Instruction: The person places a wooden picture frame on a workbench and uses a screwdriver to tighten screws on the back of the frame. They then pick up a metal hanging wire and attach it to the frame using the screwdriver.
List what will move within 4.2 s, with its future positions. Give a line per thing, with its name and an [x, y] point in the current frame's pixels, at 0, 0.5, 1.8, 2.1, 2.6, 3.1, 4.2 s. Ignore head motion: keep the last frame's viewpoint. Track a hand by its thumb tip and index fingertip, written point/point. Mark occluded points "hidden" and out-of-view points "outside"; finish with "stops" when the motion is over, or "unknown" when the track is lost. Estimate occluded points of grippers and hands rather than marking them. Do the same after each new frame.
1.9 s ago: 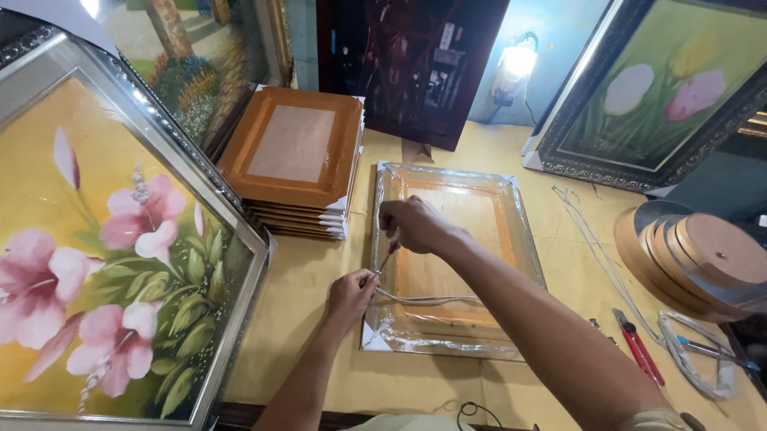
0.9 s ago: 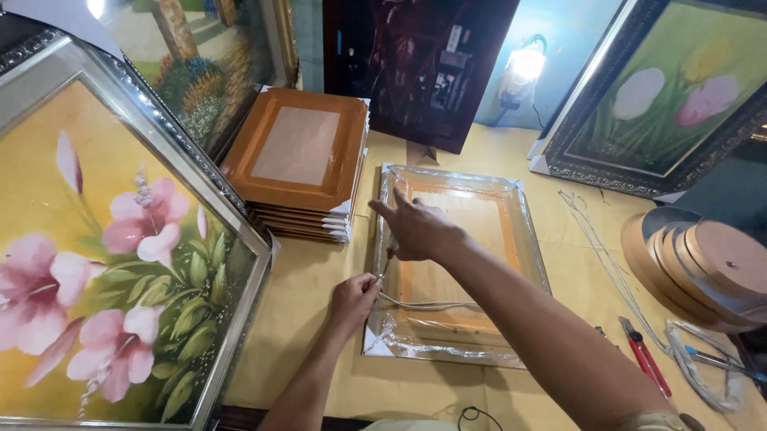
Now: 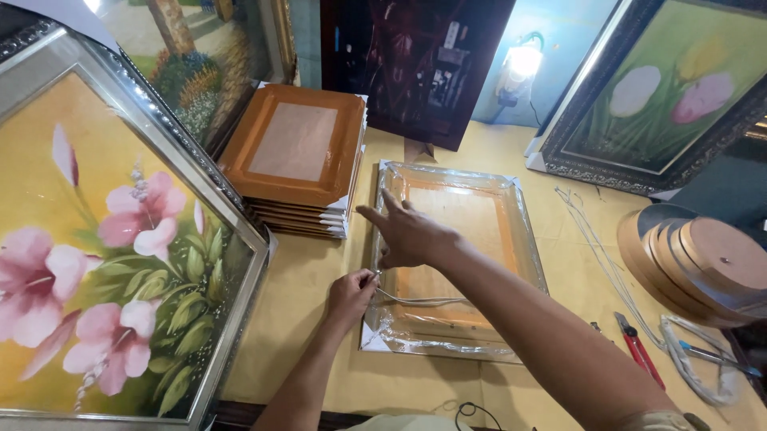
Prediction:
right hand: [382, 270]/[361, 210] [386, 249]/[390, 242] [367, 258]/[376, 194] [393, 253]/[407, 239] [405, 251]/[371, 203] [392, 248]/[402, 237] [384, 251]/[386, 239]

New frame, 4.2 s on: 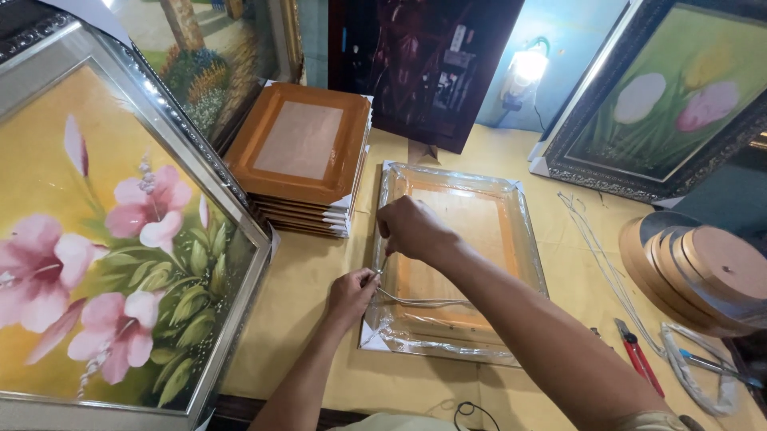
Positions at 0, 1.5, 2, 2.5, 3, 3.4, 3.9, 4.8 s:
right hand: [386, 249]/[388, 238] [386, 249]/[395, 242] [381, 253]/[367, 241] [388, 249]/[399, 238] [382, 243]/[378, 236] [387, 250]/[397, 240] [384, 248]/[374, 242] [381, 247]/[377, 236]

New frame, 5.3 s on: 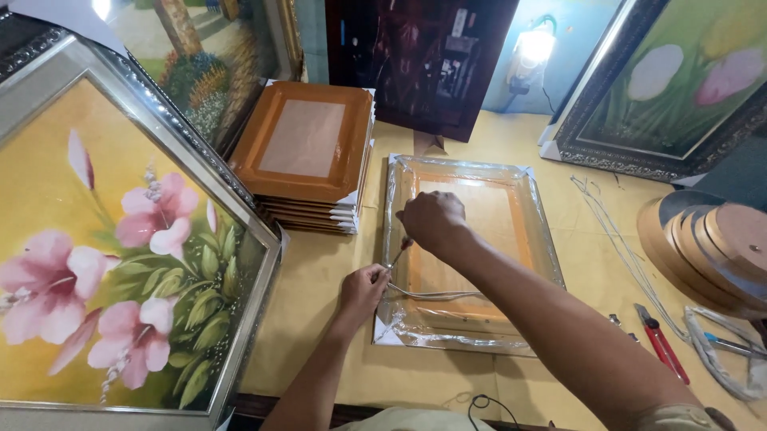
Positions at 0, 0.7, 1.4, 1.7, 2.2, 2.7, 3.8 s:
right hand: [405, 222]/[421, 218] [399, 257]/[390, 204] [401, 239]/[401, 243] [388, 231]/[415, 204] [402, 248]/[395, 229] [390, 248]/[406, 224] [447, 231]/[430, 230]

